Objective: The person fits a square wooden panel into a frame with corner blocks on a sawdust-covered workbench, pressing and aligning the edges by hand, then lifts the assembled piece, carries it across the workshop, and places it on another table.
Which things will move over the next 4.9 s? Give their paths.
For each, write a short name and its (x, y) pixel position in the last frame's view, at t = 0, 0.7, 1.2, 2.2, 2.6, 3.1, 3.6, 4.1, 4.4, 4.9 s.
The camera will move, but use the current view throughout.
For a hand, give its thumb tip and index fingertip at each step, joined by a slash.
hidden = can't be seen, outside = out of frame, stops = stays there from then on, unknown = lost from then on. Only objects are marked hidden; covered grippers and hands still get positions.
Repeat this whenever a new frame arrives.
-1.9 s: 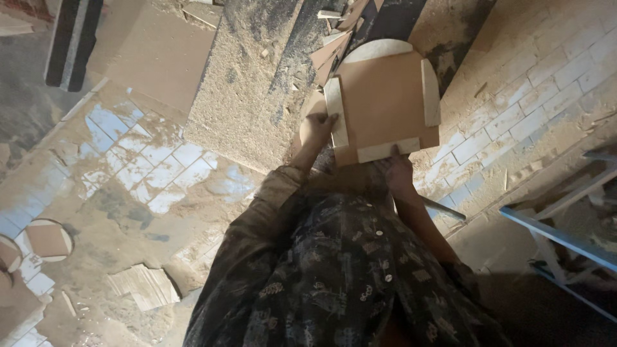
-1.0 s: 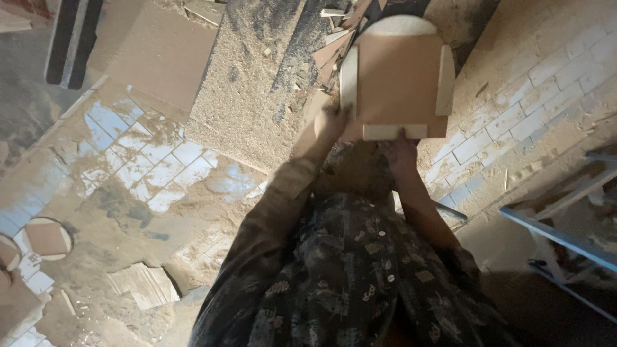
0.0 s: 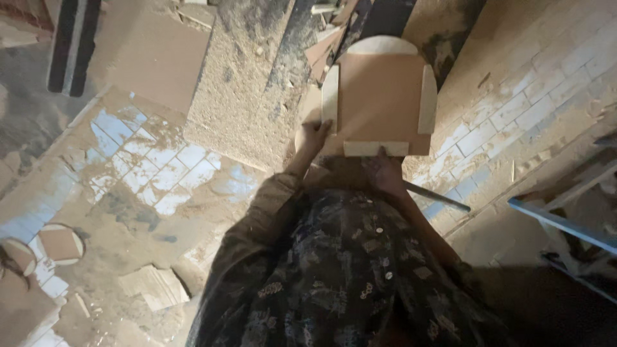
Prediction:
rounded brown panel with pale edge blocks: (379, 97) (377, 97) (378, 91) (376, 91) (377, 95) (376, 84) (395, 64) (374, 95) (373, 99) (380, 90)
left hand: (333, 118)/(325, 128) (331, 102)/(321, 110) (326, 98)/(315, 101) (343, 122)/(340, 126) (341, 125)/(340, 135) (338, 113)/(336, 125) (346, 80)/(342, 88) (339, 128)/(335, 139) (343, 137)/(340, 148) (343, 122)/(341, 134)
right hand: (383, 148)/(374, 150) (386, 149)/(373, 148) (378, 140)/(362, 143) (361, 156)/(346, 162) (402, 141)/(395, 143) (401, 121)/(394, 125) (411, 105)/(407, 105) (397, 142)/(390, 138) (399, 143)/(393, 144) (403, 133)/(395, 130)

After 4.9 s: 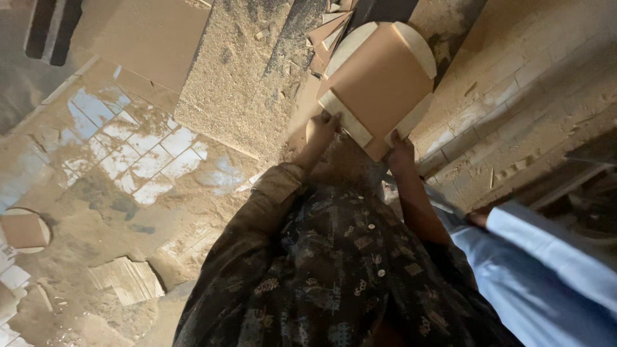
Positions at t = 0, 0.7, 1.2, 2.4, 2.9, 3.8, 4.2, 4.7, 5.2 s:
rounded brown panel with pale edge blocks: (378, 85) (376, 91) (373, 94) (371, 95) (371, 88) (374, 81) (382, 63) (372, 86) (374, 86)
left hand: (341, 112)/(338, 125) (331, 110)/(329, 123) (328, 111)/(326, 124) (329, 116)/(328, 129) (326, 103)/(323, 115) (336, 111)/(327, 125) (343, 89)/(335, 103) (329, 107)/(323, 117) (330, 120)/(322, 126)
right hand: (397, 128)/(389, 126) (384, 138)/(375, 138) (381, 144)/(372, 143) (384, 142)/(376, 138) (379, 139)/(370, 136) (365, 139)/(371, 129) (376, 116)/(370, 115) (374, 136)/(364, 133) (372, 135)/(360, 132)

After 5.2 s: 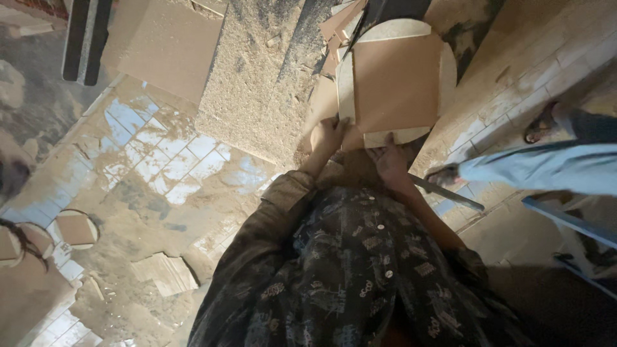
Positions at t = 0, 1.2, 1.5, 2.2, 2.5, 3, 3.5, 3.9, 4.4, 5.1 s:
rounded brown panel with pale edge blocks: (395, 84) (393, 81) (391, 84) (391, 81) (393, 80) (410, 53) (390, 87) (392, 79) (395, 79) (405, 65)
left hand: (349, 119)/(341, 125) (338, 92)/(331, 100) (335, 95)/(326, 101) (337, 128)/(333, 132) (359, 120)/(354, 131) (366, 91)/(362, 105) (349, 121)/(347, 134) (350, 111)/(346, 125) (357, 114)/(354, 119) (358, 92)/(353, 105)
right hand: (392, 133)/(380, 131) (391, 127)/(380, 125) (398, 132)/(390, 129) (391, 124)/(383, 124) (391, 130)/(374, 129) (400, 101)/(384, 102) (403, 130)/(395, 129) (427, 117)/(412, 121) (428, 119)/(416, 120) (427, 115)/(416, 114)

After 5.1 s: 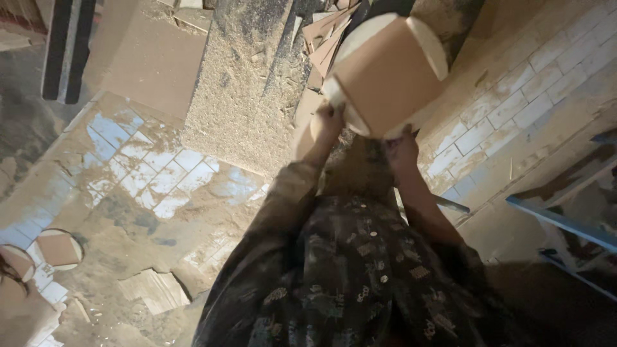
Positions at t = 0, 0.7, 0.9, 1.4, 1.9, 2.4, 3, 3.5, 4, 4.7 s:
rounded brown panel with pale edge blocks: (389, 76) (381, 87) (381, 90) (389, 85) (380, 102) (380, 95) (380, 95) (380, 95) (379, 96) (378, 86)
left hand: (346, 102)/(342, 114) (337, 98)/(331, 107) (343, 116)/(340, 130) (349, 110)/(345, 120) (339, 123)/(335, 133) (341, 120)/(338, 130) (336, 110)/(331, 122) (334, 108)/(331, 116) (332, 111)/(333, 124) (331, 85)/(323, 98)
right hand: (411, 122)/(401, 121) (390, 133)/(376, 134) (389, 137)/(377, 137) (391, 134)/(383, 132) (392, 142)/(382, 146) (395, 138)/(383, 137) (385, 140)/(373, 140) (377, 141)/(366, 138) (371, 139)/(354, 139) (363, 124)/(338, 128)

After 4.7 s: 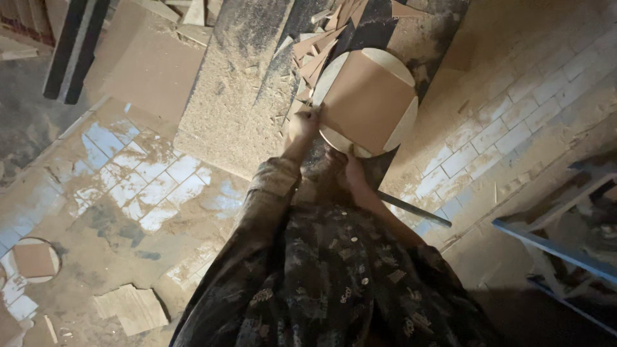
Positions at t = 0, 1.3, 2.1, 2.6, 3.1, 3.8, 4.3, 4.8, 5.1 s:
rounded brown panel with pale edge blocks: (365, 102) (52, 271) hidden hidden hidden hidden hidden hidden hidden
square brown panel with pale edge blocks: hidden hidden hidden outside outside outside (86, 216) (177, 189) (237, 133)
left hand: (321, 100)/(314, 113) (37, 301)/(65, 287) (107, 261)/(125, 254) outside outside outside (118, 203)/(130, 198) (196, 185)/(216, 179) (256, 136)/(268, 134)
right hand: (352, 138)/(328, 142) (265, 197)/(269, 195) (134, 187)/(143, 184) (119, 111)/(132, 119) (132, 127)/(142, 137) (103, 172)/(113, 177) (155, 250)/(158, 242) (179, 291)/(184, 286) (224, 297)/(231, 294)

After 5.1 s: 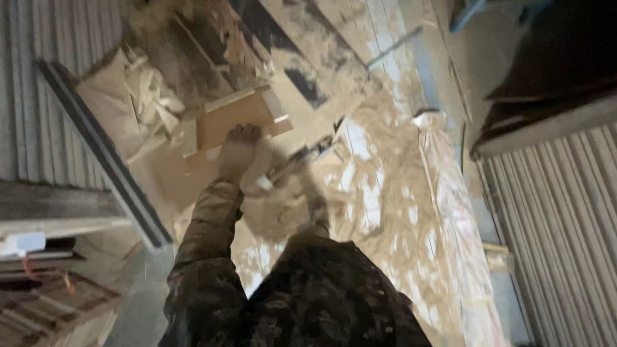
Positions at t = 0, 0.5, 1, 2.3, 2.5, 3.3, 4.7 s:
square brown panel with pale edge blocks: (236, 120) (192, 8) (322, 88) (324, 82) (312, 72) (287, 51) (285, 46)
left hand: (255, 139)/(257, 129) (198, 37)/(200, 17) (332, 120)/(329, 108) (350, 147)/(338, 142) (342, 122)/(337, 124) (306, 85)/(309, 88) (303, 88)/(309, 99)
right hand: (388, 278)/(390, 273) (416, 246)/(417, 234) (415, 140)/(406, 142) (359, 76)/(361, 83) (354, 64)/(354, 70) (337, 54)/(336, 63) (339, 56)/(339, 64)

